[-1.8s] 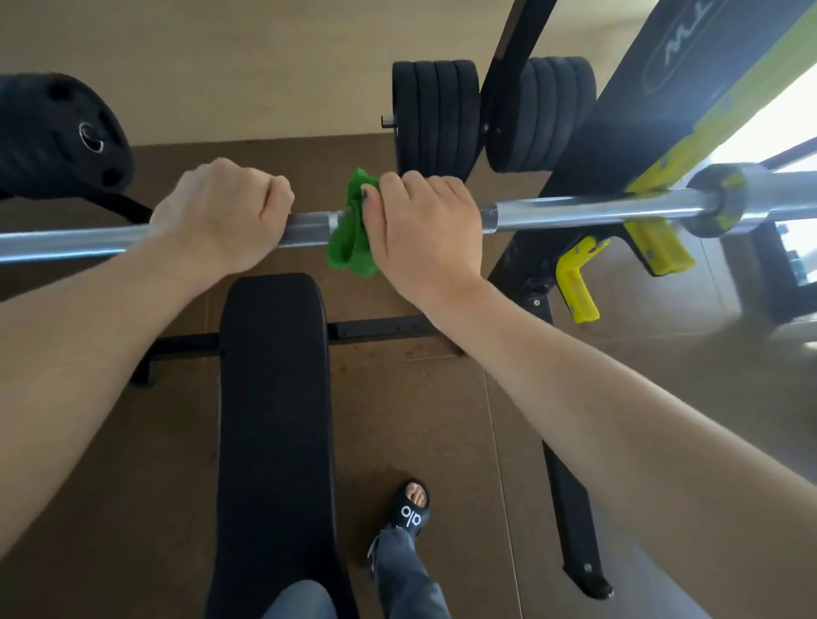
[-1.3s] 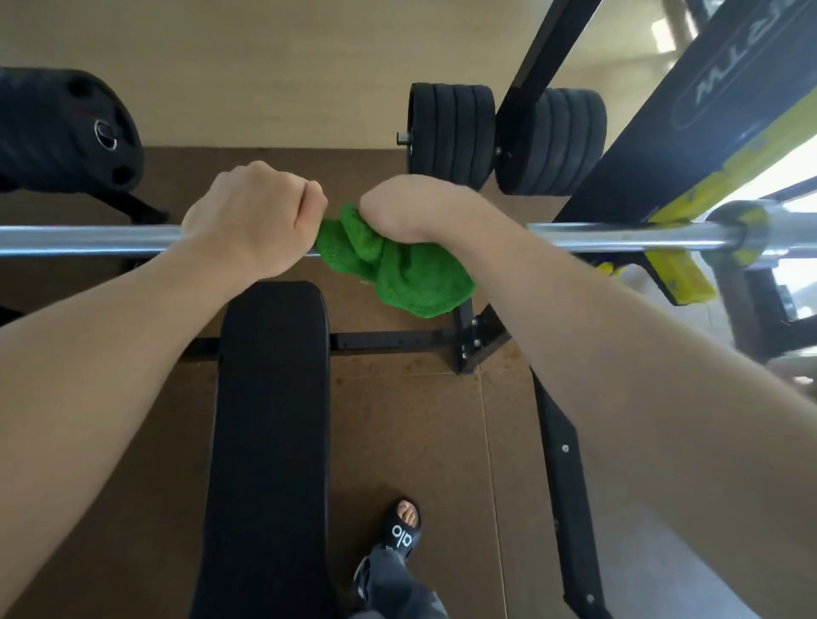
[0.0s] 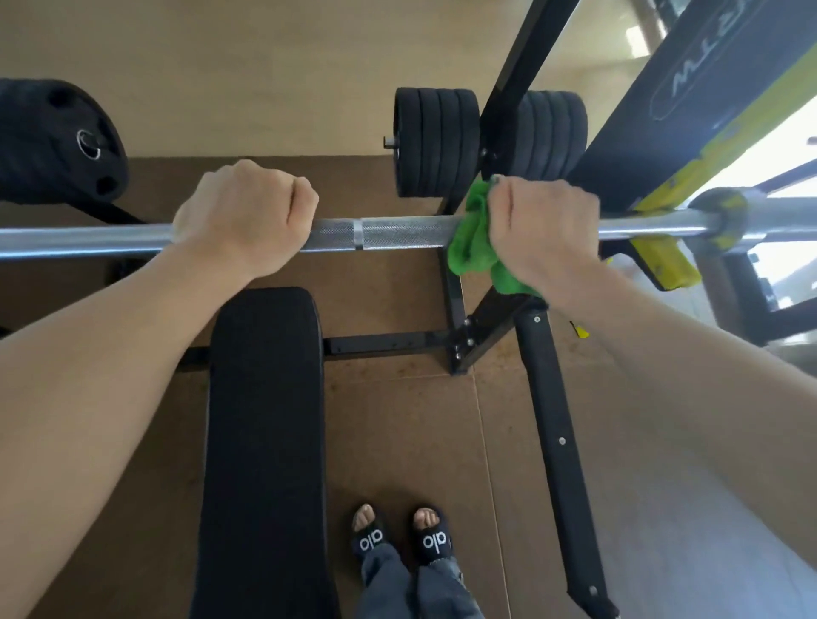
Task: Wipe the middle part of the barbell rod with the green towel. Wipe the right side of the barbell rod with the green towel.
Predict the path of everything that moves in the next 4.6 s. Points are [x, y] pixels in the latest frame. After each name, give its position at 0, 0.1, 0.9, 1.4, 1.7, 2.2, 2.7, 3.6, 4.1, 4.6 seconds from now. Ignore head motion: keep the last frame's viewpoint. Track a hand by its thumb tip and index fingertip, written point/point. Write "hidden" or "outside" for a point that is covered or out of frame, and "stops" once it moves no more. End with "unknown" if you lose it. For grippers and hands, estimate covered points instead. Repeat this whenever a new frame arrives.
green towel: [481, 243] [395, 249] [464, 266] [504, 248] [512, 243] [569, 244] [646, 250] [694, 238] [734, 223] [725, 226]
left hand: [296, 171]/[281, 214] [299, 172]/[282, 215] [303, 174]/[284, 218] [289, 179]/[276, 219] [314, 181]/[293, 217] [539, 184]/[502, 216] [532, 195]/[489, 228] outside/[745, 19] unknown
right hand: [502, 169]/[509, 209] [412, 171]/[425, 217] [434, 180]/[446, 208] [542, 183]/[536, 195] [536, 183]/[542, 205] [598, 204]/[607, 214] [694, 196]/[706, 205] [751, 161]/[749, 199] [811, 155]/[784, 199] [770, 152]/[754, 194]

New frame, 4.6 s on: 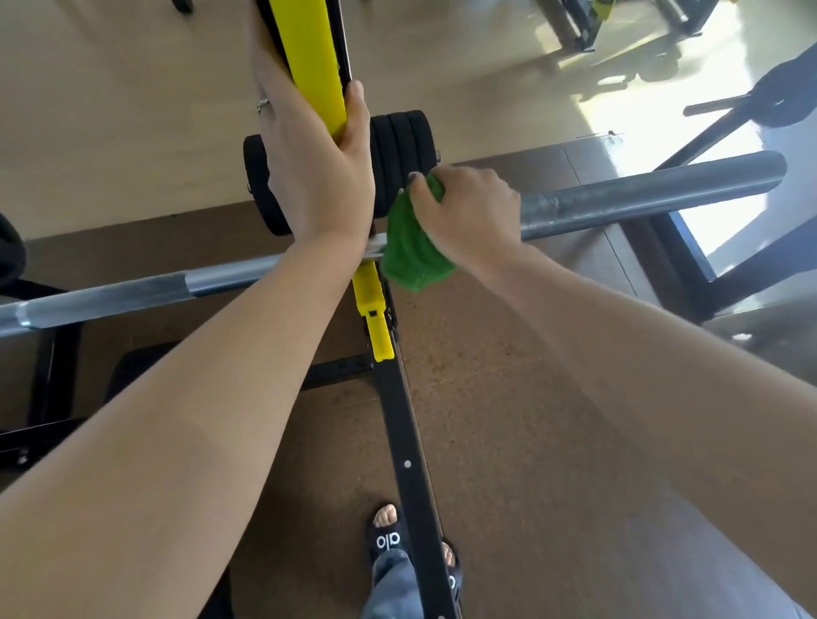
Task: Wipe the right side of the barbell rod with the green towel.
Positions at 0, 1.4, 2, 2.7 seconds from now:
green towel: [412, 243] [386, 208] [393, 200] [545, 186]
left hand: [335, 58]/[270, 55] [341, 207]/[310, 177] [345, 209]/[314, 186] [440, 182]/[427, 196]
right hand: [417, 169]/[433, 208] [387, 213]/[394, 212] [398, 190]/[407, 196] [561, 172]/[560, 179]

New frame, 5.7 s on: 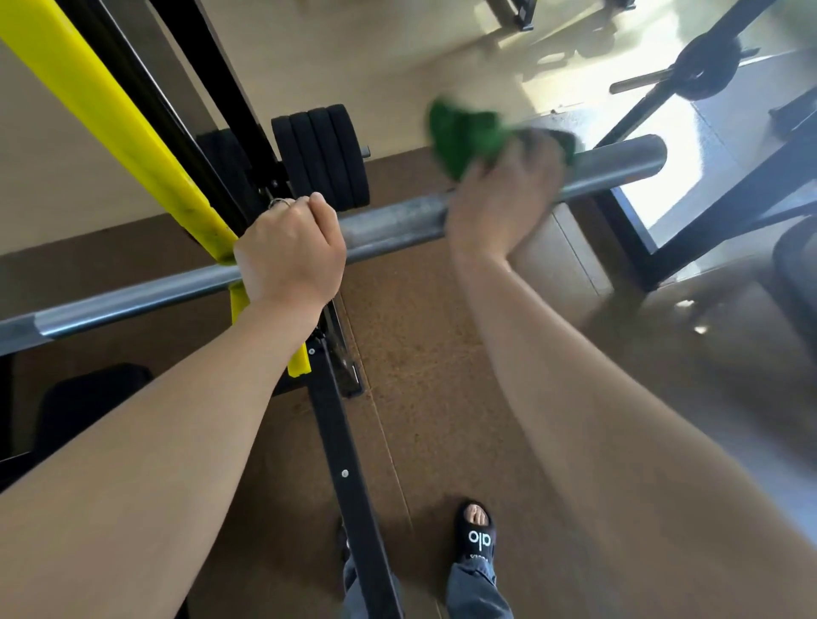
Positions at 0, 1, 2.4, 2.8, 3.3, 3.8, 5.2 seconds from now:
green towel: [475, 138] [342, 206] [470, 242] [353, 381] [334, 442] [320, 461] [340, 438]
left hand: [308, 187]/[311, 231] [310, 188]/[306, 225] [316, 190]/[314, 220] [311, 289]/[313, 258] [303, 403]/[328, 409] [273, 415]/[299, 429] [303, 470]/[283, 454]
right hand: [493, 161]/[503, 159] [341, 202]/[360, 210] [481, 225]/[459, 220] [341, 334]/[346, 355] [288, 397]/[306, 427] [315, 448]/[328, 447] [332, 413]/[347, 378]

